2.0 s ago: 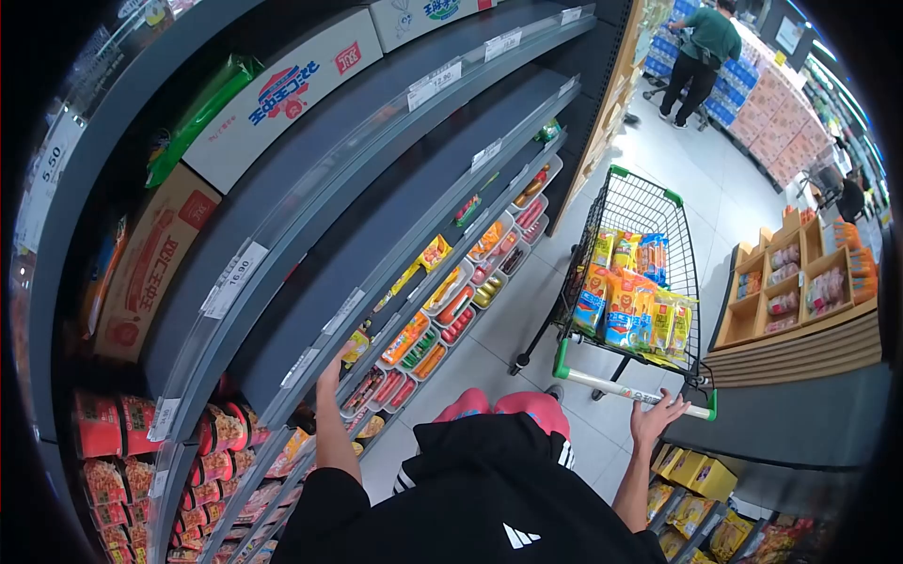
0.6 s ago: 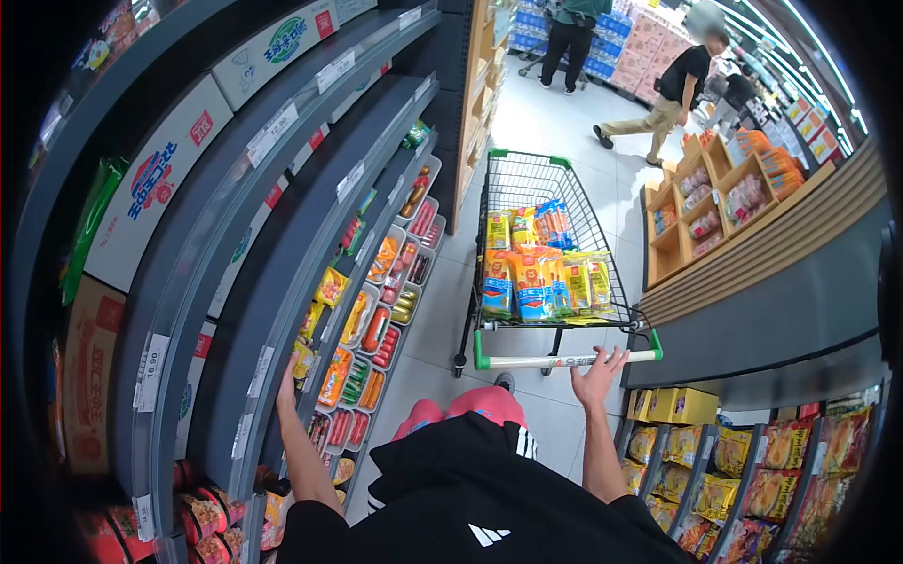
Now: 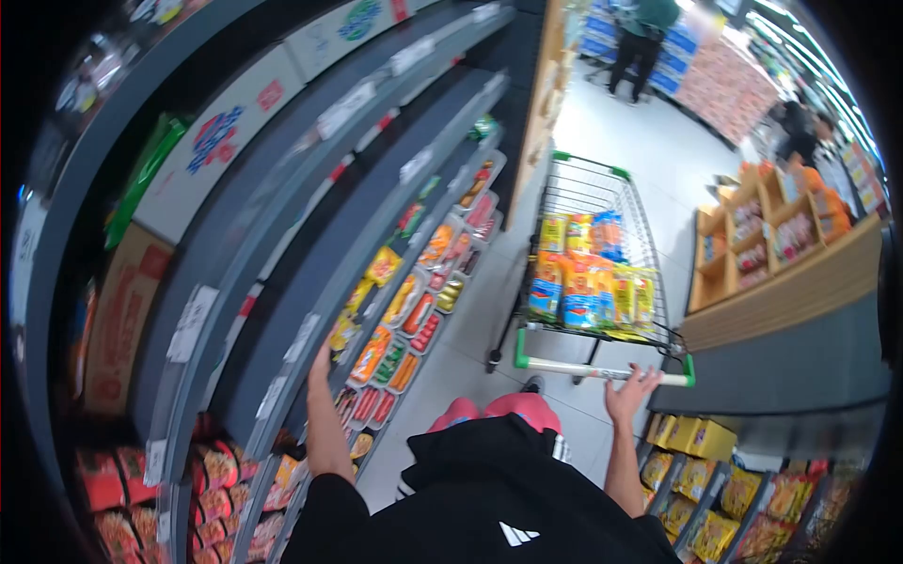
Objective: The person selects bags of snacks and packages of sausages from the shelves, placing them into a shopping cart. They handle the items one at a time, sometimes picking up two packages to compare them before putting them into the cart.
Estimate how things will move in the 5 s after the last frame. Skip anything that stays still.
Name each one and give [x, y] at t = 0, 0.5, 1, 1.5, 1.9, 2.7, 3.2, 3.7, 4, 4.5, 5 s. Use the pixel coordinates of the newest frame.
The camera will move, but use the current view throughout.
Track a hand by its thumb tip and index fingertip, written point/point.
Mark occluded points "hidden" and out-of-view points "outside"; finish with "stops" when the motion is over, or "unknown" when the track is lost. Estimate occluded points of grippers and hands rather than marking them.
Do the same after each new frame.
bunch of clear and lime-yellow sausage packs: [341, 333] [337, 337] [348, 343] [416, 365] [550, 379] [601, 354] [636, 341] [648, 315] [654, 301] [656, 311] [647, 322]
left hand: [336, 327]/[317, 318] [313, 331]/[307, 323] [330, 337]/[333, 331] [404, 382]/[409, 364] [558, 394]/[562, 366] [588, 359]/[583, 338] [629, 342]/[618, 316] [642, 329]/[629, 303] [637, 308]/[624, 285] [645, 325]/[633, 299] [642, 324]/[630, 303]
right hand: [611, 381]/[634, 365] [611, 382]/[633, 364] [611, 385]/[634, 366] [616, 376]/[639, 355] [568, 389]/[571, 363] [630, 378]/[635, 361] [652, 364]/[655, 347] [664, 338]/[668, 320] [682, 333]/[686, 318] [687, 331]/[677, 319] [668, 339]/[657, 328]

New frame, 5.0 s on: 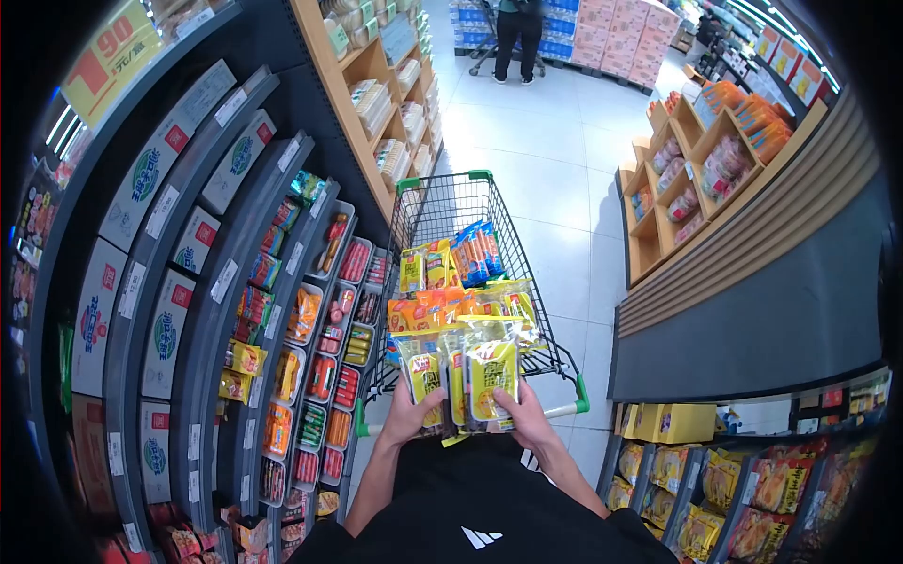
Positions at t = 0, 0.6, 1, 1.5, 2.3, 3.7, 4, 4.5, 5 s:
shopping cart with green trim: [459, 275] [459, 275] [459, 275] [459, 275] [459, 275] [456, 293] [447, 293] [449, 288] [448, 297]
bunch of clear and lime-yellow sausage packs: [460, 378] [460, 381] [463, 375] [446, 365] [453, 355] [406, 252] [407, 259] [400, 260] [397, 268]
left hand: [440, 389]/[431, 363] [413, 394]/[405, 374] [454, 406]/[440, 369] [406, 391]/[398, 360] [440, 382]/[428, 345] [371, 371]/[368, 383] [369, 371]/[367, 384] [364, 365]/[363, 377] [367, 366]/[366, 375]
right hand: [496, 390]/[491, 374] [517, 389]/[508, 380] [485, 395]/[480, 379] [518, 369]/[513, 357] [459, 391]/[456, 358] [398, 266]/[415, 255] [395, 273]/[411, 264] [402, 272]/[417, 265] [407, 430]/[408, 411]

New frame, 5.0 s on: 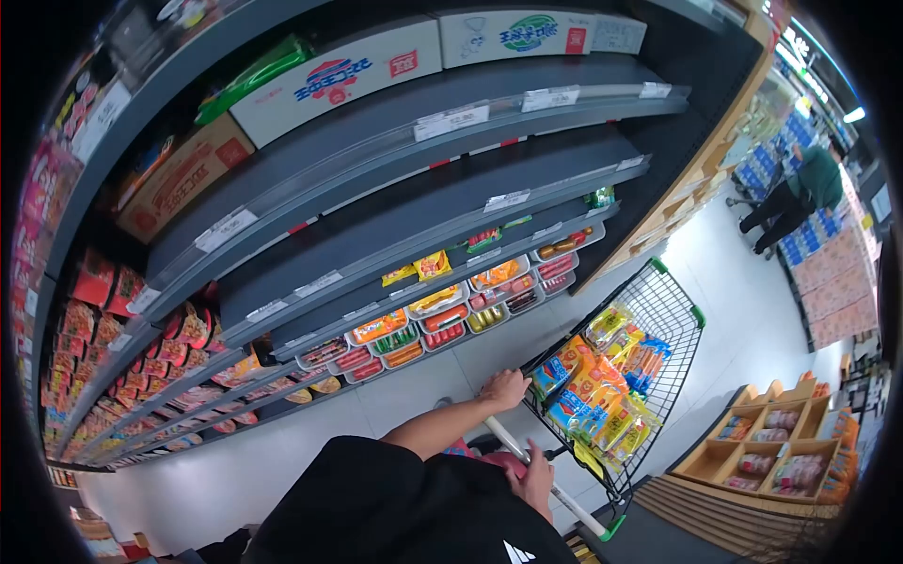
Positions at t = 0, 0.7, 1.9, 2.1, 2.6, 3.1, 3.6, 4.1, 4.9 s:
bunch of yellow sausage bags: [398, 275] [398, 275] [398, 292] [391, 311] [449, 401] [511, 442] [514, 458] [510, 446] [491, 422]
single clear and lime-yellow sausage pack: hidden hidden hidden hidden hidden hidden hidden [404, 330] [462, 403]
left hand: [530, 380]/[516, 380] [387, 274]/[375, 263] [375, 271]/[371, 270] [385, 298]/[385, 291] [440, 431]/[442, 388] [363, 275]/[355, 266] [368, 257]/[361, 254] [404, 333]/[400, 322] [458, 403]/[459, 392]
right hand: [518, 459]/[531, 446] [508, 445]/[515, 440] [505, 444]/[515, 438] [515, 439]/[525, 430] [435, 410]/[454, 390] [500, 443]/[514, 433] [506, 457]/[523, 451] [508, 448]/[509, 439] [482, 435]/[488, 413]

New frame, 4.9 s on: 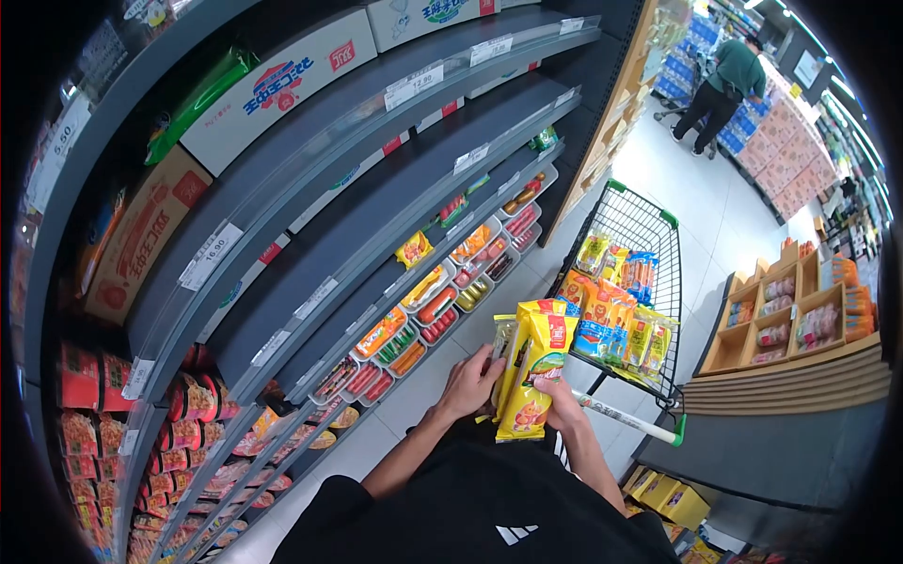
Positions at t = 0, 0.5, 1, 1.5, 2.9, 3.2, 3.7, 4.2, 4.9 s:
bunch of yellow sausage bags: [535, 369] [559, 378] [562, 380] [564, 379] [573, 371] [610, 373] [663, 373] [648, 273] [616, 267]
single clear and lime-yellow sausage pack: [502, 360] [534, 367] [538, 361] [541, 358] [549, 355] [587, 353] [654, 353] hidden hidden
bunch of yellow sausage bags: [413, 250] [413, 250] [413, 250] [414, 249] [447, 330] [515, 345] [589, 353] [577, 387] [590, 383]
left hand: [500, 359]/[495, 350] [400, 270]/[383, 261] [404, 230]/[382, 224] [395, 228]/[376, 224] [444, 336]/[451, 324] [515, 364]/[517, 334] [592, 364]/[586, 343] [578, 402]/[561, 385] [587, 402]/[568, 387]
right hand: [535, 381]/[529, 362] [559, 384]/[556, 373] [570, 382]/[560, 370] [569, 381]/[559, 368] [582, 371]/[561, 366] [624, 374]/[605, 362] [677, 370]/[660, 362] [661, 262]/[656, 260] [621, 278]/[639, 277]

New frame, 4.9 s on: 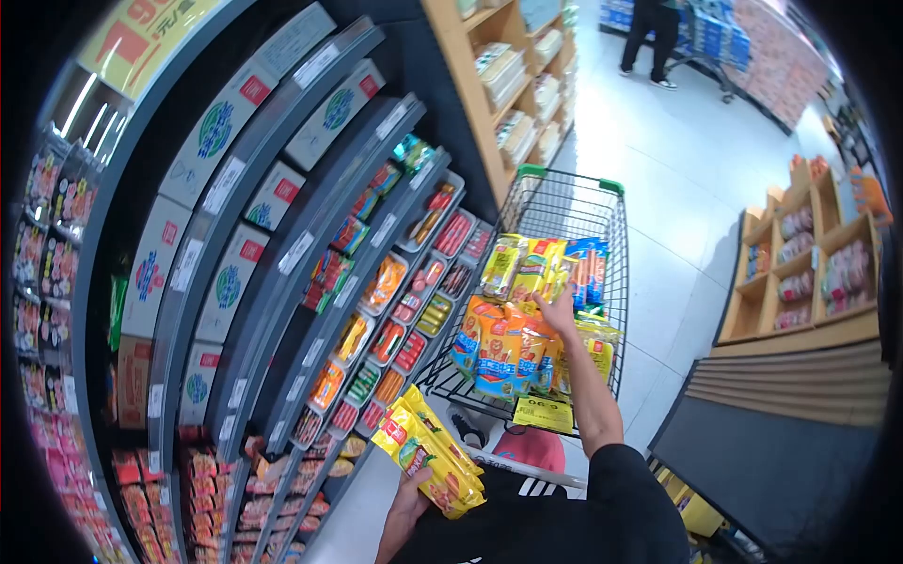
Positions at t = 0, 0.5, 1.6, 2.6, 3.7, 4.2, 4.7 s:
bunch of yellow sausage bags: [429, 453] [446, 430] [492, 401] [577, 279] stops
left hand: [430, 470]/[430, 447] [443, 464]/[452, 428] [462, 423]/[448, 385] [450, 401]/[436, 391] [446, 406]/[434, 394] [442, 412]/[435, 395] [439, 412]/[433, 394]
right hand: [531, 295]/[564, 283] [470, 462]/[496, 418] [469, 442]/[518, 386] [550, 296]/[598, 281] [483, 419]/[503, 390] [474, 422]/[504, 377] [466, 425]/[503, 379]

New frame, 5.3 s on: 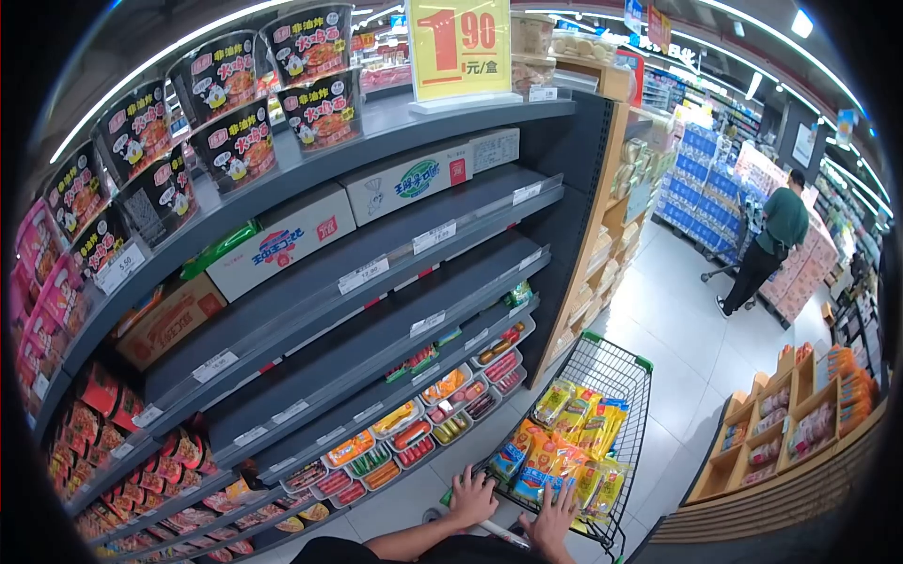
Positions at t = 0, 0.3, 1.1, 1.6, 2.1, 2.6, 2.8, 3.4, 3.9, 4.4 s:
shopping cart with green trim: [570, 437] [569, 439] [561, 442] [580, 439] [594, 437] [604, 441] [609, 441] [615, 436] [606, 431] [603, 426]
left hand: [493, 499]/[491, 484] [490, 498]/[489, 484] [489, 498]/[487, 480] [490, 499]/[490, 483] [491, 502]/[491, 481] [508, 511]/[508, 487] [515, 509]/[512, 491] [513, 481]/[511, 466] [415, 394]/[394, 377] [405, 356]/[380, 357]
right hand: [518, 519]/[551, 484] [517, 515]/[548, 481] [518, 516]/[556, 479] [536, 534]/[567, 509] [538, 536]/[556, 515] [561, 540]/[575, 522] [571, 540]/[586, 521] [574, 536]/[590, 513] [577, 536]/[590, 513] [576, 524]/[592, 507]

